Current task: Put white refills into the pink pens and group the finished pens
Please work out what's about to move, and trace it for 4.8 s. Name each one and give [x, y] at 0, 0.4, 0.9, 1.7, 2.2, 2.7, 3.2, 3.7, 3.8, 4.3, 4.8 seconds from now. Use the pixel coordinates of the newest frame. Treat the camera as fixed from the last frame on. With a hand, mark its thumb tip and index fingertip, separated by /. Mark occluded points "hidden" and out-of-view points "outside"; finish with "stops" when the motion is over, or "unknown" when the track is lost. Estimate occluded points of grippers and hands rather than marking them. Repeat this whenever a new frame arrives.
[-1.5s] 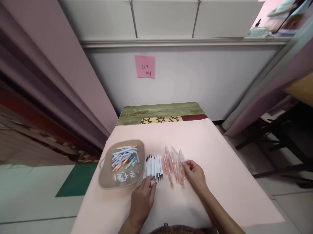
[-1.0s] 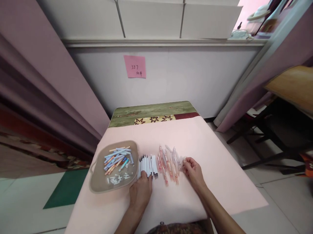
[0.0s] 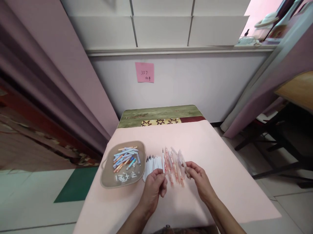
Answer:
white pen refill: [163, 162] [147, 163] [161, 160] [163, 162] [162, 164] [163, 177] [163, 191] [159, 185] [159, 185] [162, 179] [167, 182]
translucent pink pen front section: [186, 168] [185, 160] [186, 159] [183, 163] [183, 165] [174, 184] [165, 202] [161, 196] [161, 194] [163, 189] [165, 193]
peach-pink pen barrel: [181, 177] [181, 177] [181, 177] [181, 177] [181, 177] [181, 177] [181, 177] [181, 177] [179, 177] [178, 178] [180, 163]
left hand: [165, 173]/[164, 176] [146, 169]/[144, 167] [151, 160]/[150, 159] [153, 161]/[151, 160] [152, 163]/[151, 161] [156, 169]/[155, 169] [167, 199]/[168, 194] [161, 191]/[164, 180] [162, 193]/[164, 182] [164, 188]/[165, 185] [165, 191]/[168, 188]
right hand: [186, 167]/[184, 169] [185, 160]/[184, 158] [186, 161]/[184, 159] [184, 164]/[182, 162] [184, 166]/[182, 165] [175, 188]/[175, 182] [166, 207]/[165, 207] [183, 184]/[183, 186] [176, 186]/[178, 186] [178, 183]/[181, 190] [178, 171]/[177, 171]

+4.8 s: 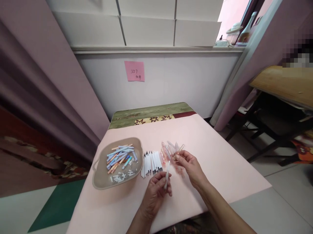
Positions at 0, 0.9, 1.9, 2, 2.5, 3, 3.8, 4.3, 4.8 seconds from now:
translucent pink pen front section: [166, 181] [167, 181] [166, 175] [166, 175] [167, 176] [167, 177] [168, 176] [169, 177] [172, 176]
peach-pink pen barrel: [178, 151] [177, 154] [170, 155] [169, 155] [169, 158] stops
left hand: [166, 178]/[169, 176] [167, 180]/[170, 178] [167, 169]/[170, 169] [167, 169]/[170, 169] [168, 170]/[170, 169] [168, 171]/[170, 170] [170, 173]/[170, 169] [169, 170]/[174, 177] [173, 177]/[172, 176]
right hand: [177, 155]/[177, 157] [174, 160]/[172, 158] [171, 157]/[165, 158] [170, 158]/[165, 159] [171, 161]/[168, 162] [170, 162]/[167, 162] [169, 165]/[170, 168] [170, 163]/[172, 169] [167, 168]/[172, 168]

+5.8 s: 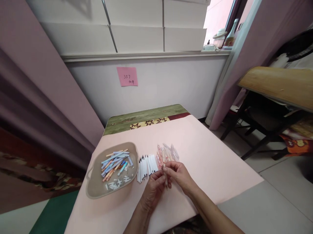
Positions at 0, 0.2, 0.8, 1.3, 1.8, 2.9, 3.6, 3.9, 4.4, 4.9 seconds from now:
translucent pink pen front section: [166, 179] [167, 179] [191, 135] [193, 139] stops
peach-pink pen barrel: [164, 163] [164, 163] [187, 131] stops
white pen refill: hidden hidden hidden hidden hidden [152, 165] [163, 170] [153, 168] [159, 163] [158, 165]
left hand: [166, 176]/[168, 178] [167, 176]/[168, 178] [167, 173]/[171, 171] [173, 183]/[175, 185] [161, 173]/[160, 176] [150, 173]/[149, 164] [159, 178]/[158, 169] [154, 172]/[151, 165] [161, 170]/[161, 166] [161, 170]/[160, 170]
right hand: [164, 168]/[165, 172] [164, 173]/[166, 175] [192, 136]/[191, 136] [183, 141]/[183, 141] [177, 161]/[176, 165] [178, 163]/[178, 168] [171, 168]/[166, 158] [176, 163]/[177, 167] [174, 167]/[175, 168] [176, 167]/[176, 169]

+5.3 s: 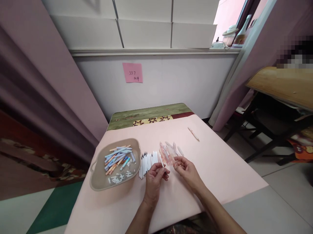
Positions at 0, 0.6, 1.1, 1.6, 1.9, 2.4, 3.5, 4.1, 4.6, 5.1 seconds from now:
white pen refill: [162, 162] [172, 163] [174, 164] [175, 166] [175, 168] [169, 169] [172, 164] [180, 166] stops
peach-pink pen barrel: [178, 162] [185, 155] [186, 154] [185, 153] [183, 153] [167, 162] [161, 164] [175, 181] [171, 184] [171, 185]
left hand: [165, 168]/[164, 167] [168, 171]/[169, 170] [170, 171]/[170, 173] [172, 174]/[173, 175] [174, 176]/[175, 176] [174, 175]/[172, 175] [157, 167]/[159, 159] [177, 180]/[179, 176] [175, 177]/[178, 179] [174, 177]/[178, 178]
right hand: [175, 166]/[174, 162] [182, 157]/[183, 155] [183, 157]/[181, 156] [180, 157]/[180, 160] [179, 160]/[180, 164] [172, 168]/[172, 170] [178, 162]/[178, 167] [181, 159]/[181, 163] [184, 157]/[182, 161] [182, 159]/[181, 164]

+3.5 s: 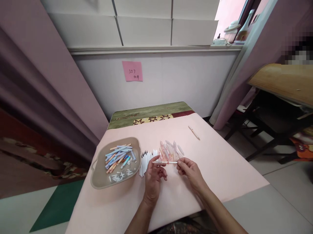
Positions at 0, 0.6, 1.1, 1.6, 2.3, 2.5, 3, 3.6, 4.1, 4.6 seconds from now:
white pen refill: [172, 162] [179, 165] [179, 164] [178, 166] [161, 157] [162, 156] [161, 156] [163, 158] [167, 161] [174, 166]
peach-pink pen barrel: [161, 162] [175, 179] [171, 183] [171, 184] [162, 171] [162, 171] [161, 171] [161, 173] [162, 173] [167, 176]
translucent pink pen front section: hidden hidden [181, 150] [181, 150] [181, 150] [181, 150] [181, 155] [183, 157] [186, 154] [184, 156]
left hand: [157, 166]/[159, 157] [177, 178]/[178, 174] [175, 176]/[178, 178] [174, 176]/[178, 177] [162, 165]/[165, 162] [162, 165]/[163, 158] [161, 165]/[163, 161] [163, 166]/[164, 162] [167, 168]/[169, 165] [173, 172]/[174, 169]
right hand: [178, 161]/[178, 166] [181, 157]/[181, 162] [184, 156]/[182, 160] [181, 158]/[180, 163] [189, 159]/[188, 162] [186, 158]/[185, 161] [185, 162]/[185, 165] [187, 160]/[186, 161] [190, 154]/[189, 153] [187, 154]/[187, 153]

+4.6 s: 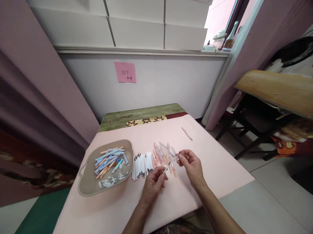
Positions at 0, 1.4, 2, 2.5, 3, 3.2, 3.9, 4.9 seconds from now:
peach-pink pen barrel: [160, 178] [162, 176] [163, 181] [164, 181] [164, 181] [164, 179] [160, 150] [148, 133]
translucent pink pen front section: [176, 158] [166, 163] [167, 168] [168, 168] [168, 167] [168, 168] [172, 146] [158, 137]
left hand: [166, 174]/[167, 171] [163, 174]/[165, 172] [165, 175]/[167, 177] [166, 176]/[167, 177] [166, 176]/[166, 177] [166, 177]/[165, 175] [157, 149]/[155, 152] [148, 130]/[144, 131]
right hand: [180, 155]/[180, 155] [170, 163]/[165, 160] [169, 165]/[167, 163] [170, 165]/[169, 166] [170, 165]/[167, 160] [169, 165]/[169, 165] [170, 147]/[170, 145] [160, 141]/[162, 145]

